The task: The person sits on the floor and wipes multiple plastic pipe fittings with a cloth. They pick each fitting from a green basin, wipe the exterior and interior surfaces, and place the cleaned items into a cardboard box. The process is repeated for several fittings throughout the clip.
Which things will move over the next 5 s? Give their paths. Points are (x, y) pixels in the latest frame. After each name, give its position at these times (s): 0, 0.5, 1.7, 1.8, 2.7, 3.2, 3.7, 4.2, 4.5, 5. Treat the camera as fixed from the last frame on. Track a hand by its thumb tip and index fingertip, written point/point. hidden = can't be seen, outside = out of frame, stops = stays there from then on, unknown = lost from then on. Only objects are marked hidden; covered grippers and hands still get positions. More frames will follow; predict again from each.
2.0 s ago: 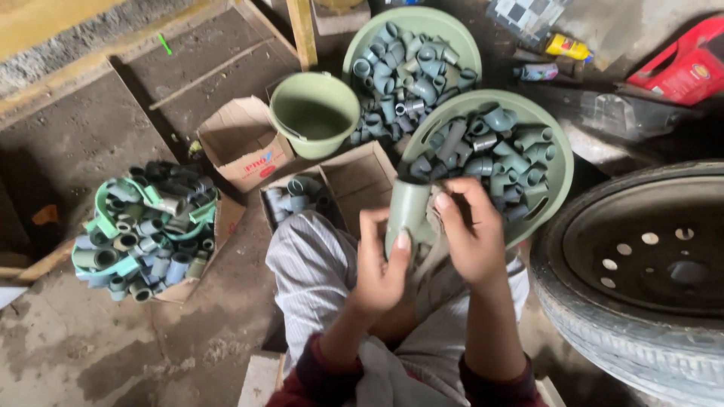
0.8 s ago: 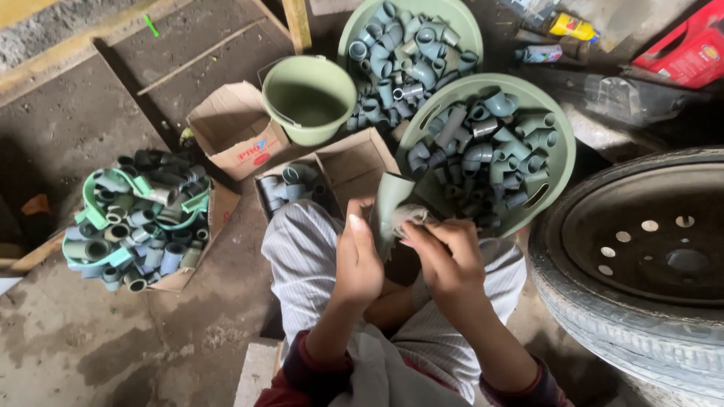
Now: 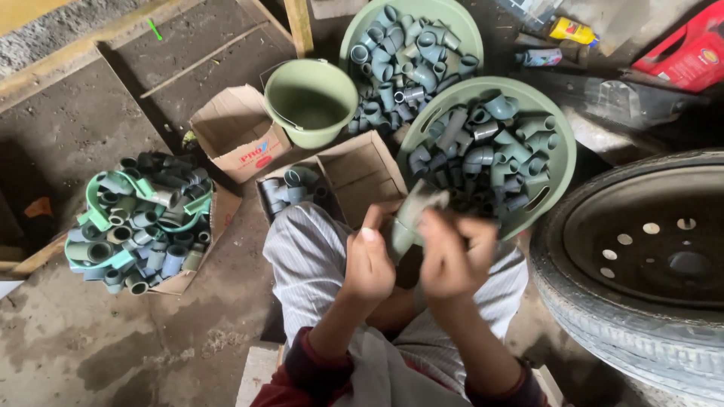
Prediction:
green-grey PVC tee fitting: (408, 220) (407, 206) (404, 221) (395, 218) (401, 241) (392, 236) (391, 243) (393, 243) (391, 239) (384, 235)
grey-brown wiping cloth: (428, 203) (395, 235) (426, 266) (423, 236) (424, 196) (425, 220) (427, 235) (415, 240) (420, 251) (413, 255)
left hand: (363, 224)/(406, 204) (357, 213)/(393, 204) (371, 214)/(399, 204) (360, 213)/(390, 199) (360, 219)/(402, 203) (352, 210)/(385, 179) (348, 226)/(391, 225) (351, 223)/(397, 213) (349, 214)/(386, 228) (352, 207)/(372, 224)
right hand: (429, 230)/(423, 220) (402, 261)/(406, 242) (446, 226)/(432, 222) (436, 238)/(428, 237) (428, 215)/(428, 210) (425, 222)/(430, 220) (428, 237)/(434, 234) (417, 253)/(425, 246) (424, 259)/(427, 262) (419, 259)/(420, 264)

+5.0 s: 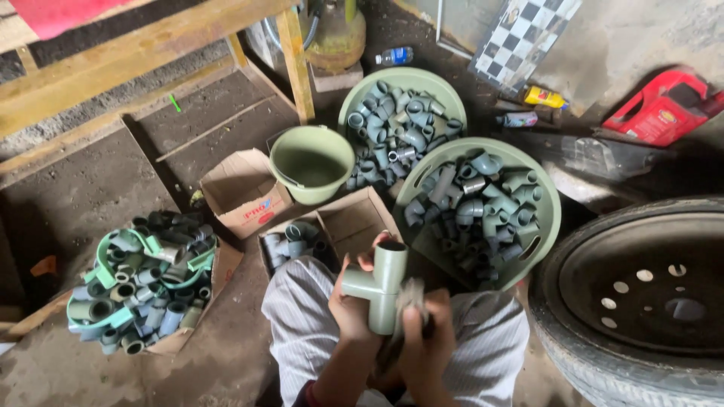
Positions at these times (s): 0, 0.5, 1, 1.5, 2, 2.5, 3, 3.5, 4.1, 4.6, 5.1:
green-grey PVC tee fitting: (381, 286) (402, 297) (403, 259) (415, 256) (390, 255) (381, 250) (401, 279) (399, 287) (384, 247) (387, 236) (381, 242)
grey-brown wiping cloth: (411, 305) (433, 308) (431, 275) (443, 259) (410, 286) (494, 278) (447, 314) (444, 285) (460, 290) (414, 279) (407, 312)
left hand: (351, 260)/(370, 275) (365, 265)/(391, 286) (365, 239)/(392, 250) (381, 240)/(397, 251) (349, 234)/(376, 241) (337, 253)/(355, 207) (413, 285)/(400, 267) (386, 242)/(404, 248) (346, 240)/(368, 223) (374, 238)/(373, 232) (379, 259)/(352, 249)
right hand: (416, 309)/(418, 315) (441, 313)/(444, 303) (437, 280)/(437, 283) (443, 260)/(447, 262) (418, 279)/(417, 275) (461, 273)/(499, 255) (431, 278)/(431, 288) (426, 301)/(434, 276) (492, 263)/(474, 264) (418, 287)/(421, 277) (411, 286)/(413, 260)

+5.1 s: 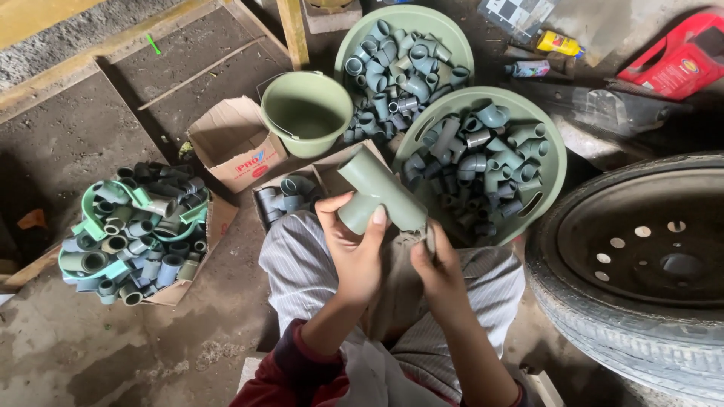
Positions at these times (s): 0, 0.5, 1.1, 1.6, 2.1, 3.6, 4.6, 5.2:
green-grey PVC tee fitting: (379, 194) (384, 212) (395, 224) (394, 213) (360, 197) (404, 239) (410, 247) (378, 238)
grey-brown wiping cloth: (405, 266) (419, 273) (435, 277) (419, 261) (465, 251) (418, 225) (447, 238) (397, 225)
left hand: (378, 212)/(349, 202) (382, 232)/(351, 222) (391, 244)/(362, 229) (399, 234)/(366, 219) (332, 205)/(340, 187) (389, 230)/(409, 213) (409, 270)/(402, 222) (369, 212)/(393, 214)
right hand: (411, 240)/(413, 213) (422, 241)/(430, 238) (440, 249)/(443, 243) (420, 243)/(437, 250) (494, 243)/(509, 217) (414, 230)/(422, 225) (435, 230)/(437, 223) (417, 224)/(404, 223)

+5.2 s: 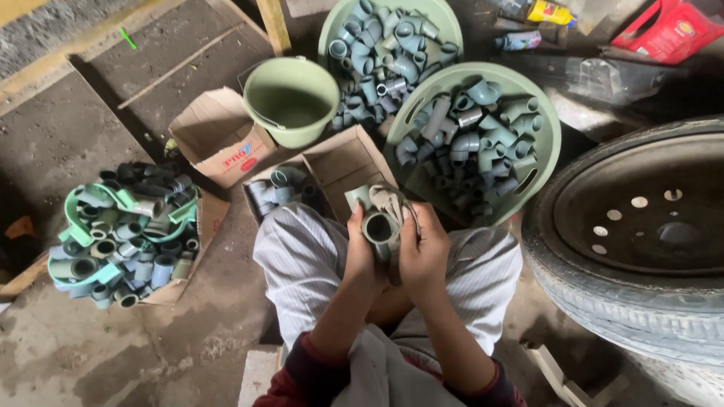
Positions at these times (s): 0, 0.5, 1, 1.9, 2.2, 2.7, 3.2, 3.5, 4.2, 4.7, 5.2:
green-grey PVC tee fitting: (374, 226) (362, 225) (309, 243) (315, 199) (316, 198) (319, 200) stops
grey-brown wiping cloth: (393, 213) (398, 256) (331, 310) (323, 292) (323, 292) (323, 292) (323, 292) (323, 292) (323, 292) (331, 314) (465, 210)
small blue-grey PVC fitting: hidden hidden hidden hidden hidden hidden hidden (477, 222) (427, 195) (319, 272) (387, 206)
left hand: (364, 201)/(388, 201) (376, 227)/(345, 196) (312, 239)/(300, 239) (313, 199)/(315, 194) (317, 192)/(312, 202) (322, 194)/(327, 184) (465, 221)/(464, 214) (480, 219)/(466, 210) (432, 211)/(419, 189) (325, 274)/(316, 269) (382, 217)/(385, 179)
right hand: (413, 211)/(400, 210) (402, 233)/(393, 241) (331, 293)/(335, 296) (329, 207)/(326, 192) (333, 213)/(329, 201) (365, 210)/(369, 193) (494, 219)/(497, 213) (484, 223)/(487, 213) (435, 208)/(440, 199) (333, 310)/(343, 295) (465, 244)/(478, 225)

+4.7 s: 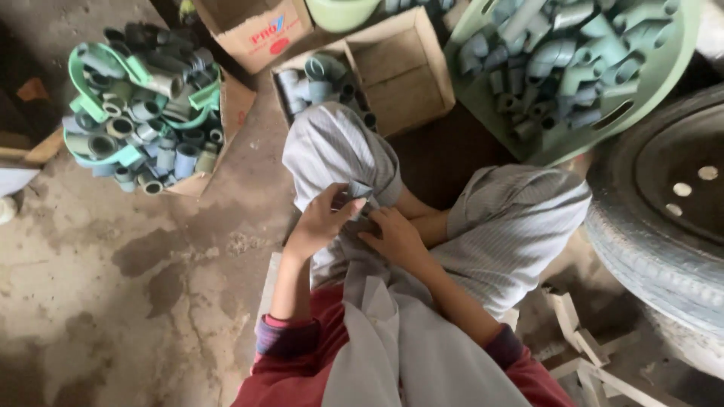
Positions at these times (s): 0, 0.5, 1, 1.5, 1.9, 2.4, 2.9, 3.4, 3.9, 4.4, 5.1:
grey-brown wiping cloth: (360, 237) (581, 156) (553, 137) (550, 145) (490, 159) (526, 156) (567, 206) (550, 163) (513, 153) (514, 167) (491, 206)
small blue-grey PVC fitting: (355, 196) (479, 136) (509, 154) (495, 157) (455, 154) (492, 161) (512, 135) (495, 175) (461, 147) (474, 182) (476, 179)
left hand: (364, 200)/(351, 190) (469, 151)/(485, 95) (481, 149)/(497, 124) (502, 158)/(505, 139) (459, 126)/(468, 150) (483, 140)/(487, 143) (511, 143)/(487, 112) (515, 175)/(502, 151) (470, 132)/(465, 146) (497, 176)/(482, 160) (453, 136)/(469, 132)
right hand: (362, 234)/(374, 220) (564, 201)/(585, 177) (568, 130)/(577, 137) (534, 137)/(560, 146) (487, 171)/(478, 187) (519, 166)/(529, 158) (542, 204)/(554, 211) (550, 127)/(525, 143) (489, 226)/(498, 174) (532, 121)/(515, 154) (511, 177)/(495, 163)

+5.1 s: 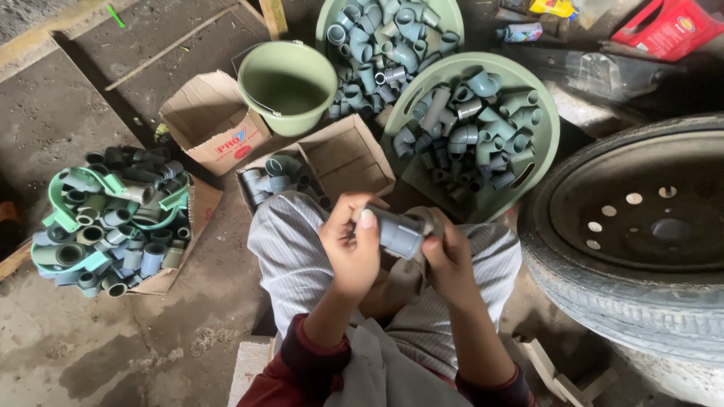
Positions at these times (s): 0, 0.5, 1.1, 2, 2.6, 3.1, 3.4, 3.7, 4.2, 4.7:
grey-brown wiping cloth: (416, 254) (441, 213) (399, 211) (414, 215) (421, 230) (422, 240) (417, 248) (417, 248) (426, 223) (449, 232)
small blue-grey PVC fitting: (393, 232) (408, 228) (380, 202) (376, 209) (398, 201) (400, 201) (396, 204) (397, 209) (392, 210) (398, 214)
left hand: (368, 202)/(382, 198) (420, 230)/(414, 187) (378, 220)/(389, 173) (381, 197)/(384, 208) (386, 193)/(393, 201) (379, 197)/(382, 194) (381, 203)/(388, 202) (376, 208)/(386, 203) (383, 215)/(382, 206) (375, 205)/(395, 212)
right hand: (425, 229)/(415, 220) (428, 229)/(434, 218) (405, 251)/(406, 223) (403, 231)/(403, 229) (400, 233)/(404, 221) (407, 238)/(415, 219) (403, 242)/(407, 224) (408, 239)/(411, 221) (417, 230)/(405, 224) (440, 226)/(448, 211)

